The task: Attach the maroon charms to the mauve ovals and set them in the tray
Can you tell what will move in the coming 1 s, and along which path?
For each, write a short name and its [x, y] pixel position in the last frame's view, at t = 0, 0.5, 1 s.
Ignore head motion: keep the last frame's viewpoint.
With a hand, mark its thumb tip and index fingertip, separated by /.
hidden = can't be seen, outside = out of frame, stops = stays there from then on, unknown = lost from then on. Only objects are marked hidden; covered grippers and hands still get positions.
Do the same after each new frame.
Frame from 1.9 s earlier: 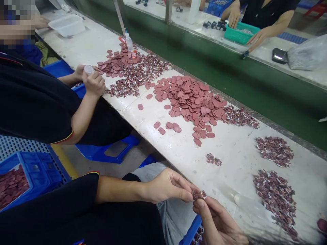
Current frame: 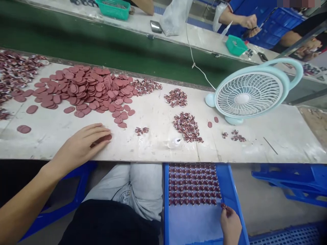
small bunch of mauve ovals: [104, 139] [98, 139] [94, 134]
left hand: [110, 142]/[113, 135] [106, 140]/[110, 134] [95, 150]/[105, 145]

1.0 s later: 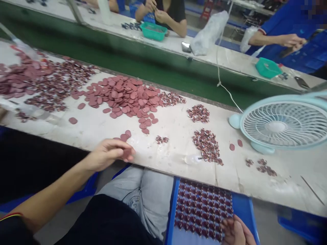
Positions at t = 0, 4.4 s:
mauve oval: [127, 153] [121, 170]
left hand: [124, 151]/[130, 148] [133, 177]/[141, 173]

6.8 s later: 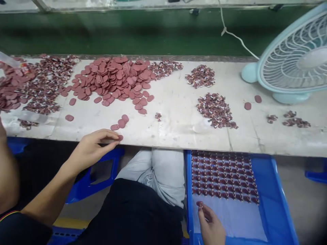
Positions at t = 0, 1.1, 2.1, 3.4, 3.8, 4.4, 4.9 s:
mauve oval: [200, 204] [194, 197] stops
maroon charm: [200, 204] [194, 197] stops
mauve oval: [120, 137] [115, 143] [137, 152] [139, 152] [135, 151] [126, 148] [121, 147]
maroon charm: [158, 116] [158, 116] [158, 116] [158, 116] [158, 116] [158, 116] [158, 132]
left hand: [119, 142]/[119, 139] [110, 144]/[119, 139] [142, 153]/[152, 145] [144, 154]/[157, 147] [141, 153]/[153, 146] [133, 148]/[145, 142] [129, 146]/[140, 142]
right hand: [199, 205]/[200, 204] [215, 195]/[217, 192] unknown

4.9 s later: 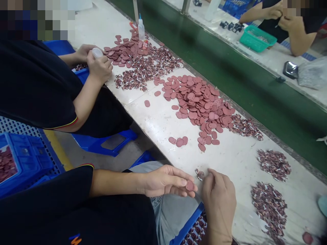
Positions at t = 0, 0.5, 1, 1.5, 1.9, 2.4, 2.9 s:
mauve oval: [190, 185] [187, 180] [195, 197] [196, 203] [199, 205] [205, 220] hidden
maroon charm: [200, 174] [202, 176] [198, 199] [200, 203] [202, 206] [209, 221] hidden
left hand: [189, 184]/[195, 184] [186, 180]/[192, 177] [194, 200]/[197, 192] [195, 203]/[192, 202] [198, 208]/[196, 207] [206, 222]/[203, 216] [204, 178]/[205, 178]
right hand: [209, 175]/[208, 169] [199, 179]/[201, 174] [192, 204]/[197, 198] [197, 210]/[200, 204] [196, 213]/[202, 207] [204, 227]/[211, 223] unknown

